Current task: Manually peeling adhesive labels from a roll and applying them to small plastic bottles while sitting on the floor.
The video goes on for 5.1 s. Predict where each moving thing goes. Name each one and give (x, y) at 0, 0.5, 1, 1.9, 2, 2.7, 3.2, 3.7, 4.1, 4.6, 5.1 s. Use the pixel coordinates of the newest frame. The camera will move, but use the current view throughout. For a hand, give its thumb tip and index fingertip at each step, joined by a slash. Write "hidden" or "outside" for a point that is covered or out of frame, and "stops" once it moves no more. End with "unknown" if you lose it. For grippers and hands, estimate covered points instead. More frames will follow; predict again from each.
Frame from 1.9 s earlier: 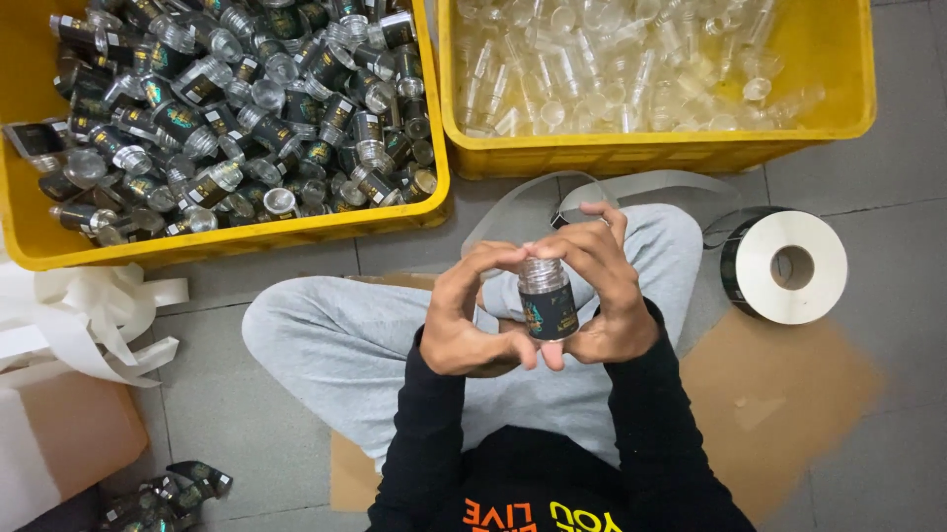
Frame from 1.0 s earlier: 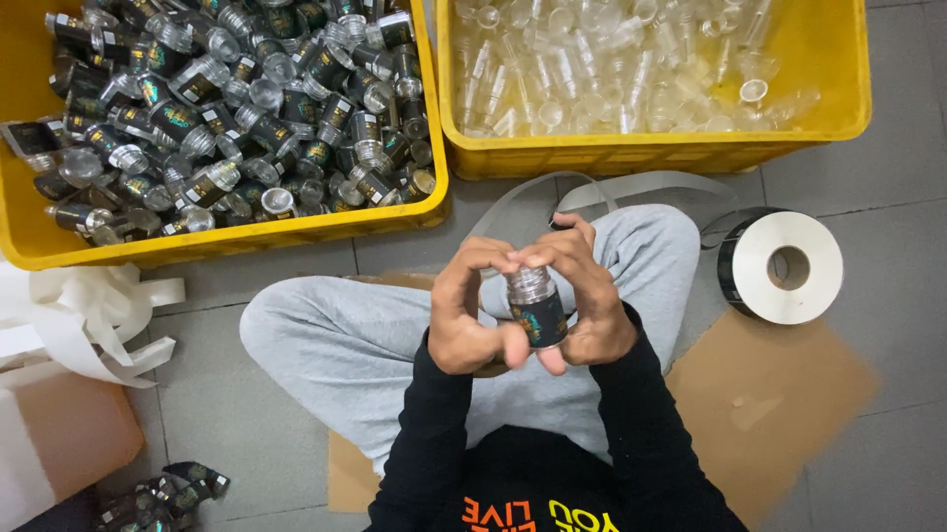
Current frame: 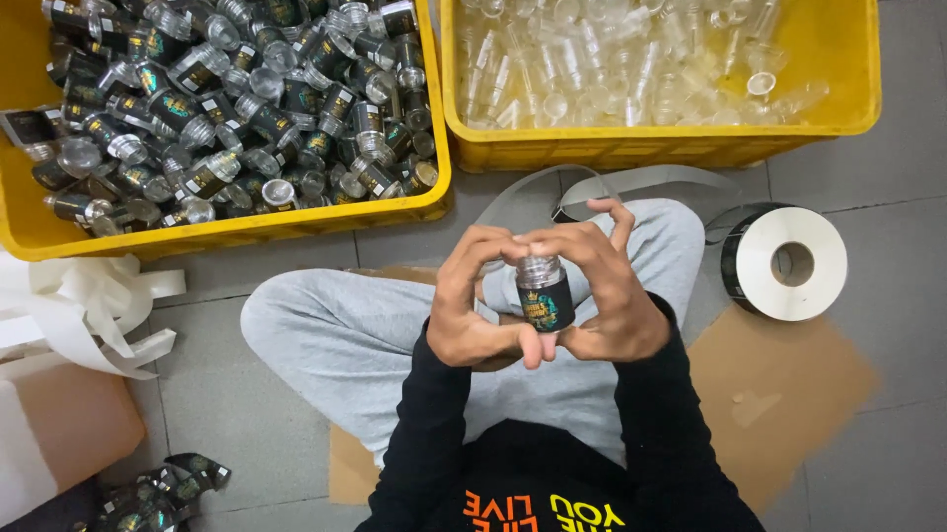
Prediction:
small clear bottle with black label: (545, 293) (542, 298) (536, 300) (542, 296) (540, 296) (541, 295) (537, 288) (531, 300) (534, 299) (532, 300) (490, 263)
left hand: (546, 362)/(525, 255) (544, 358)/(525, 257) (514, 308)/(519, 262) (538, 352)/(523, 265) (519, 320)/(515, 264) (524, 324)/(516, 273) (536, 310)/(511, 280) (534, 323)/(512, 270) (533, 328)/(518, 275) (512, 318)/(515, 277) (472, 260)/(472, 261)
right hand: (509, 338)/(528, 244) (548, 368)/(523, 252) (548, 370)/(518, 251) (564, 362)/(522, 244) (564, 364)/(519, 248) (584, 354)/(516, 248) (545, 344)/(512, 251) (530, 363)/(520, 260) (558, 367)/(518, 255) (561, 367)/(515, 258) (555, 336)/(534, 215)

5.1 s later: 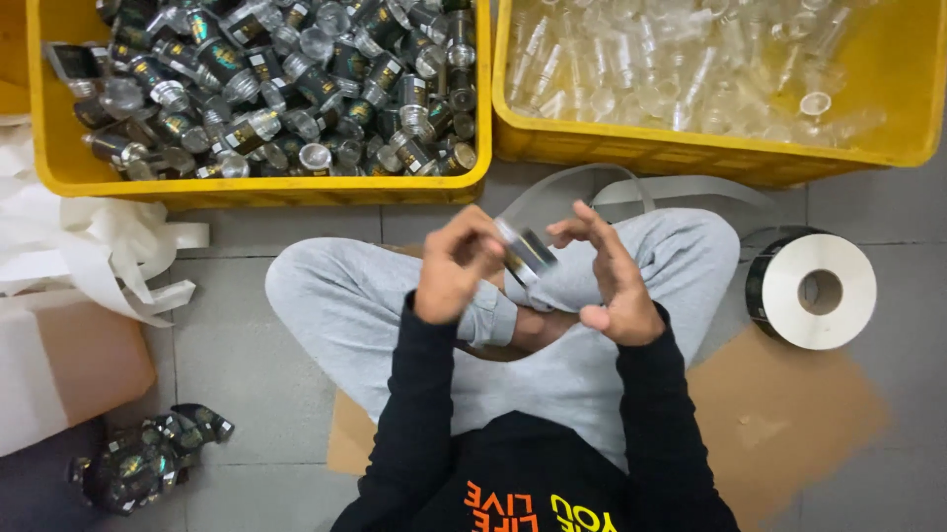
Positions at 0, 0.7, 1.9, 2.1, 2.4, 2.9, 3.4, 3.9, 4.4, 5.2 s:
small clear bottle with black label: (524, 250) (367, 141) stops
label backing strip: (601, 194) (601, 194) (603, 195) (605, 205) (624, 207) (640, 218) (624, 220) (636, 219) (644, 228) (611, 224)
black printed adhesive label: hidden hidden (555, 195) (565, 210) (596, 221) (618, 229) (601, 236) (602, 249) (600, 260) (571, 240)
left hand: (508, 245)/(505, 246) (469, 208)/(483, 198) (526, 227)/(523, 219) (540, 237)/(535, 235) (572, 260)/(563, 257) (580, 280)/(591, 262) (579, 269)/(576, 255) (589, 285)/(593, 251) (602, 296)/(603, 255) (553, 243)/(565, 238)
right hand: (587, 332)/(575, 205) (558, 315)/(561, 261) (606, 253)/(585, 238) (608, 234)/(574, 227) (607, 251)/(602, 209) (559, 317)/(584, 239) (593, 276)/(584, 273) (585, 272)/(581, 273) (590, 259)/(583, 268) (583, 262)/(586, 269)

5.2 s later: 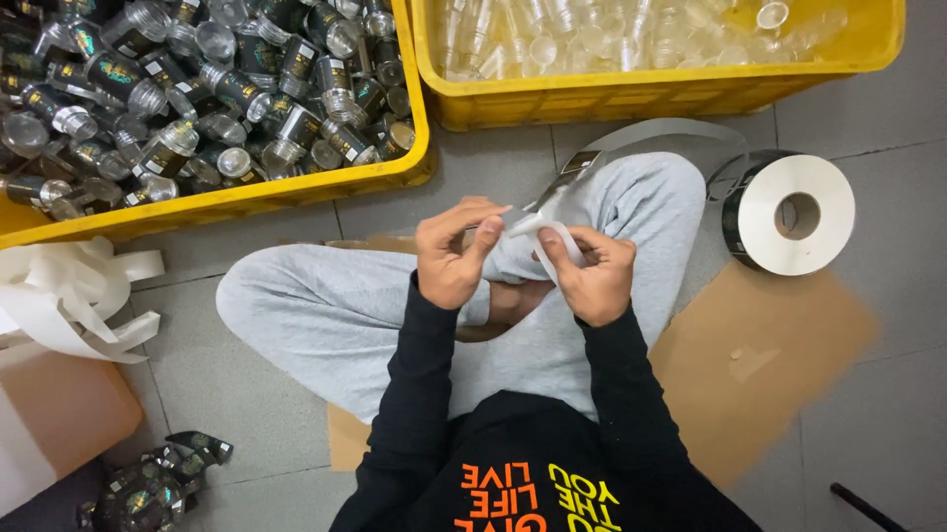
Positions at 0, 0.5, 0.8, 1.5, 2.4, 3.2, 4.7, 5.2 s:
label backing strip: (556, 189) (540, 201) (538, 204) (504, 198) (547, 129) stops
black printed adhesive label: (521, 211) (472, 198) (450, 190) (450, 196) (535, 228) (517, 245) (513, 253) (513, 255)
left hand: (498, 218)/(510, 211) (446, 201)/(460, 192) (411, 195)/(424, 186) (399, 199)/(414, 192) (486, 253)/(501, 235) (517, 275)/(506, 226) (501, 283)/(495, 232) (502, 285)/(496, 234)
right hand: (539, 232)/(544, 239) (542, 220)/(543, 223) (545, 218)/(545, 224) (526, 236)/(545, 220) (582, 211)/(549, 194) (518, 265)/(531, 208) (523, 62)/(556, 32) (537, 72)/(542, 48)

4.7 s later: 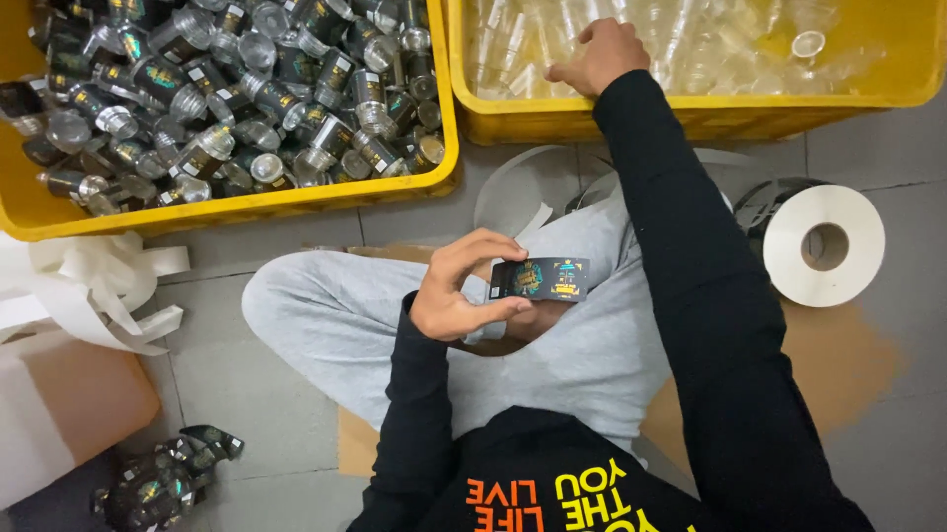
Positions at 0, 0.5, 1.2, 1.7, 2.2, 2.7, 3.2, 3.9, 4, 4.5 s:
black printed adhesive label: (537, 278) (537, 279) (491, 271) (512, 290) (492, 282) (496, 269) stops
small clear plastic bottle: hidden (579, 66) (563, 66) (531, 213) (552, 236) (556, 243) (558, 240) (555, 243) stops
left hand: (523, 307)/(521, 256) (524, 309)/(521, 257) (475, 304)/(457, 253) (499, 321)/(479, 270) (479, 310)/(455, 264) (479, 291)/(462, 259) (487, 288)/(471, 255) stops
right hand: (553, 71)/(588, 41) (566, 81)/(573, 57) (580, 97)/(593, 70) (553, 239)/(543, 151) (550, 296)/(561, 169) (545, 307)/(566, 176) (546, 300)/(570, 176) (544, 304)/(567, 182) stops

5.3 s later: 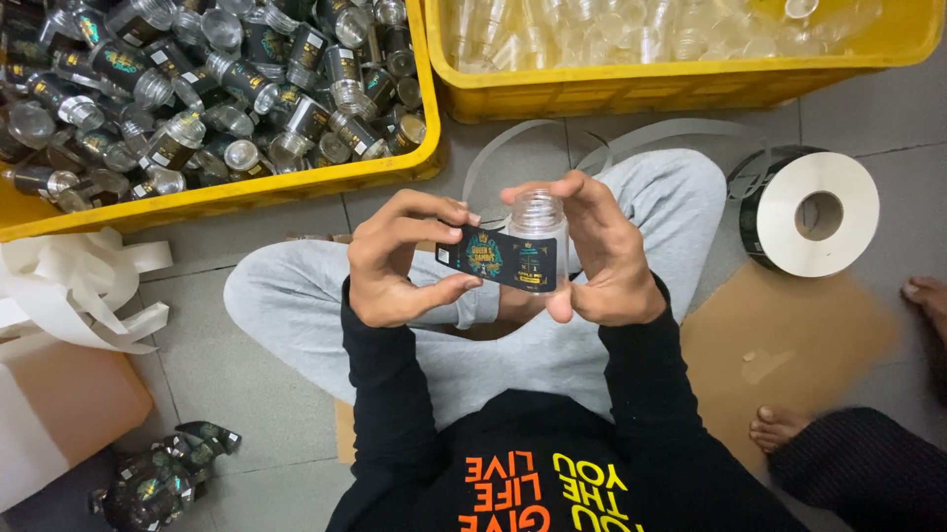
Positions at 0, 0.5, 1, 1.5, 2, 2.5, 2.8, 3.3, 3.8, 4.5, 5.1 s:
black printed adhesive label: (497, 257) (507, 254) (527, 244) (526, 248) (531, 257) (505, 234) (500, 247) (522, 263) (519, 259) (522, 284) (513, 298)
small clear plastic bottle: (537, 241) (540, 243) (555, 234) (553, 247) (555, 260) (541, 234) (532, 230) (550, 242) (560, 260) (557, 285) (542, 306)
left hand: (478, 276)/(460, 237) (379, 227)/(479, 142) (466, 237)/(542, 207) (508, 227)/(528, 201) (526, 233)/(543, 227) (499, 242)/(488, 222) (498, 254)/(478, 235) (515, 255)/(506, 265) (530, 270)/(519, 258) (510, 295)/(516, 257) (520, 280)/(505, 272)
right hand: (549, 325)/(548, 187) (548, 328)/(557, 193) (547, 310)/(586, 190) (534, 324)/(579, 212) (540, 330)/(570, 228) (498, 298)/(562, 185) (601, 264)/(585, 150) (595, 201)/(532, 185) (600, 260)/(574, 176) (594, 305)/(565, 191) (564, 352)/(533, 194)

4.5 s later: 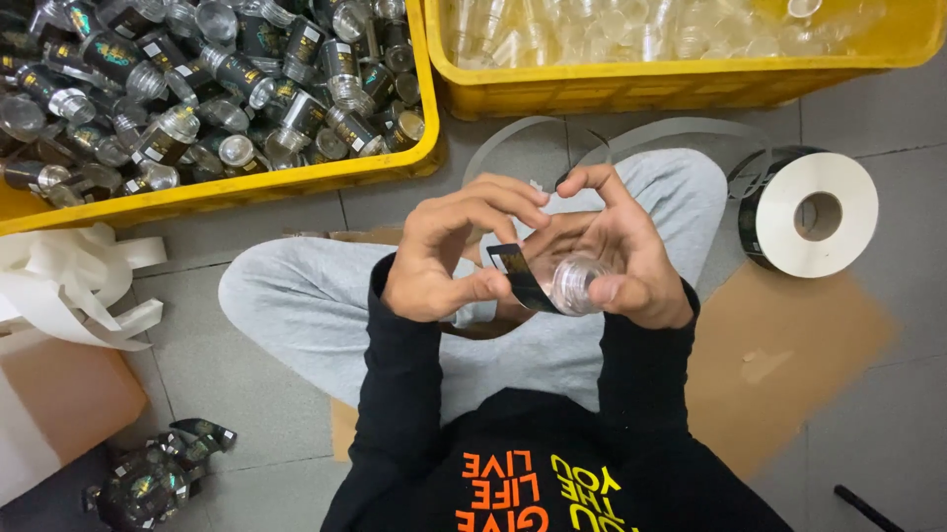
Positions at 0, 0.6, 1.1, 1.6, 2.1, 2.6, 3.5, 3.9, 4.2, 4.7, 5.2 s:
black printed adhesive label: (524, 281) (514, 296) (529, 285) (531, 243) (529, 248) (521, 265) (531, 282) (517, 264) (519, 254) (517, 253) (509, 249)
small clear plastic bottle: (559, 282) (544, 303) (552, 288) (558, 227) (555, 248) (541, 268) (546, 276) (534, 259) (532, 248) (528, 243) (513, 239)
left hand: (513, 292)/(518, 253) (522, 277)/(506, 269) (535, 284)/(515, 277) (530, 247)/(502, 247) (545, 269)/(506, 256) (545, 296)/(535, 248) (491, 303)/(529, 227) (561, 293)/(540, 234) (525, 283)/(534, 225) (549, 303)/(516, 225) (509, 275)/(503, 214)
right hand: (596, 302)/(567, 187) (567, 349)/(535, 190) (594, 316)/(581, 153) (635, 256)/(569, 172) (586, 257)/(549, 179) (571, 271)/(546, 162) (592, 262)/(536, 164) (576, 248)/(532, 159) (571, 230)/(536, 164) (565, 213)/(536, 202) (490, 269)/(520, 189)

